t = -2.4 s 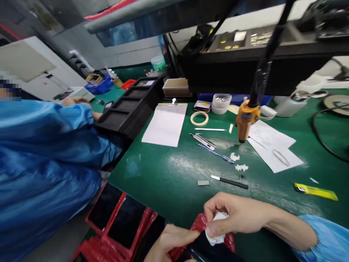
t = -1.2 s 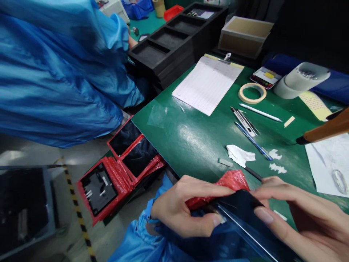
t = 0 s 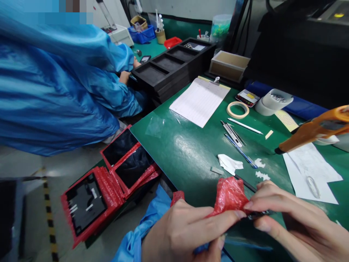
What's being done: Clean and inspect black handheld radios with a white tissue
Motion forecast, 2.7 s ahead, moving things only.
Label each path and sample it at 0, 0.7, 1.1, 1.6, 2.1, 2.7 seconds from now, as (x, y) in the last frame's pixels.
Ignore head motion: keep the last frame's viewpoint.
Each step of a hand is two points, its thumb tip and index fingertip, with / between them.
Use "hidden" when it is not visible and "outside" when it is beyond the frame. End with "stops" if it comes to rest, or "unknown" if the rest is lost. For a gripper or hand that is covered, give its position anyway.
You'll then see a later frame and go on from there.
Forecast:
black tablet with red bubble wrap: (245, 234) (245, 232) (242, 235) (226, 230) (223, 228) (202, 234)
left hand: (218, 228)/(245, 215) (221, 234)/(240, 222) (219, 228)/(243, 212) (221, 222)/(230, 190) (218, 217)/(226, 188) (196, 219)/(214, 194)
right hand: (251, 216)/(246, 211) (252, 220)/(247, 216) (250, 213)/(248, 210) (237, 204)/(236, 190) (246, 188)/(246, 201) (222, 173)/(217, 169)

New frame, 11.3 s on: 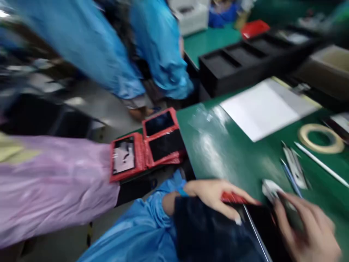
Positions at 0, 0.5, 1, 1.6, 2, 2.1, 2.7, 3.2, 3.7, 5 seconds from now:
black tablet with red bubble wrap: (224, 231) (229, 243) (227, 244) (226, 245) (225, 244) stops
small teal and grey block: hidden (319, 223) (289, 224) (278, 222) (274, 219) (280, 219) (281, 221) (281, 218) (287, 228) (272, 220)
left hand: (250, 230)/(263, 215) (240, 228)/(260, 211) (237, 228)/(260, 216) (235, 230)/(260, 217) (235, 229)/(259, 218) (234, 228)/(259, 218) (234, 229)/(260, 219) (233, 230)/(259, 219) (234, 229)/(261, 220) (233, 230)/(257, 219)

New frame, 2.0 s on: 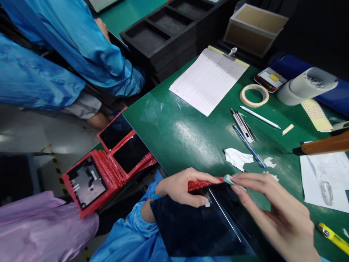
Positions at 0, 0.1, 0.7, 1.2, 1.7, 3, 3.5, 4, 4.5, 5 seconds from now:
small teal and grey block: (232, 182) (237, 179) (237, 181) (237, 178) (242, 185) (230, 184) (238, 189) (237, 188) (230, 184) (234, 177)
right hand: (237, 186)/(235, 186) (238, 184)/(236, 185) (240, 185)/(238, 186) (240, 186)/(237, 187) (243, 187)/(243, 190) (238, 189)/(234, 192) (243, 192)/(243, 194) (240, 188)/(241, 192) (238, 190)/(235, 191) (240, 186)/(236, 186)

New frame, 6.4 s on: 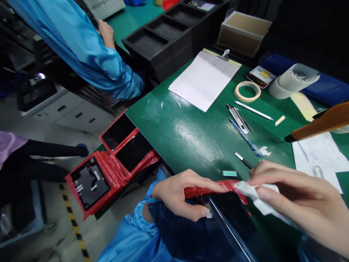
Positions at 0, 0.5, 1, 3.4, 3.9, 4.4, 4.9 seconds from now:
black tablet with red bubble wrap: (207, 227) (220, 244) (251, 245) (257, 256) (249, 246) (245, 237) (207, 218)
white tissue: (262, 196) (267, 214) (348, 250) (293, 225) (284, 214) (282, 206) (275, 205)
left hand: (208, 220)/(231, 196) (223, 230)/(257, 209) (235, 235)/(257, 203) (240, 243)/(269, 212) (242, 238)/(258, 203) (238, 228)/(262, 201) (201, 196)/(217, 183)
right hand: (250, 187)/(246, 190) (240, 192)/(250, 208) (294, 210)/(302, 225) (303, 232)/(285, 224) (281, 218)/(282, 215) (288, 211)/(276, 205) (264, 180)/(265, 190)

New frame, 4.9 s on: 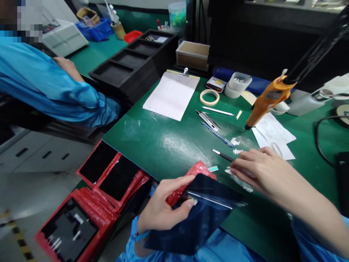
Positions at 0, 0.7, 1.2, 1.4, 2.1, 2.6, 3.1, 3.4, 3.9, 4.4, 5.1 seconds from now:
black tablet with red bubble wrap: (195, 213) (190, 227) (190, 224) (191, 225) (192, 226) (191, 227) (196, 236) (209, 257) hidden hidden (233, 227)
white tissue: (241, 180) (224, 178) (224, 178) (224, 178) (224, 178) (224, 178) (226, 177) (233, 201) (218, 215) (256, 207) (263, 208)
small teal and grey block: (213, 169) (211, 167) (215, 177) (212, 176) (210, 181) (212, 168) stops
left hand: (188, 196)/(197, 178) (193, 212)/(201, 188) (196, 209)/(204, 186) (199, 210)/(205, 187) (199, 210)/(207, 188) (199, 212)/(208, 188) (195, 215)/(196, 193) (207, 239)/(204, 201) unknown
right hand: (232, 164)/(238, 172) (215, 169)/(206, 162) (213, 179)/(207, 177) (216, 178)/(203, 176) (214, 177)/(204, 180) (214, 168)/(208, 169) (223, 165)/(225, 165) (225, 186)/(225, 187) (210, 205)/(224, 222) (255, 205)/(255, 207) (258, 228)/(247, 214)

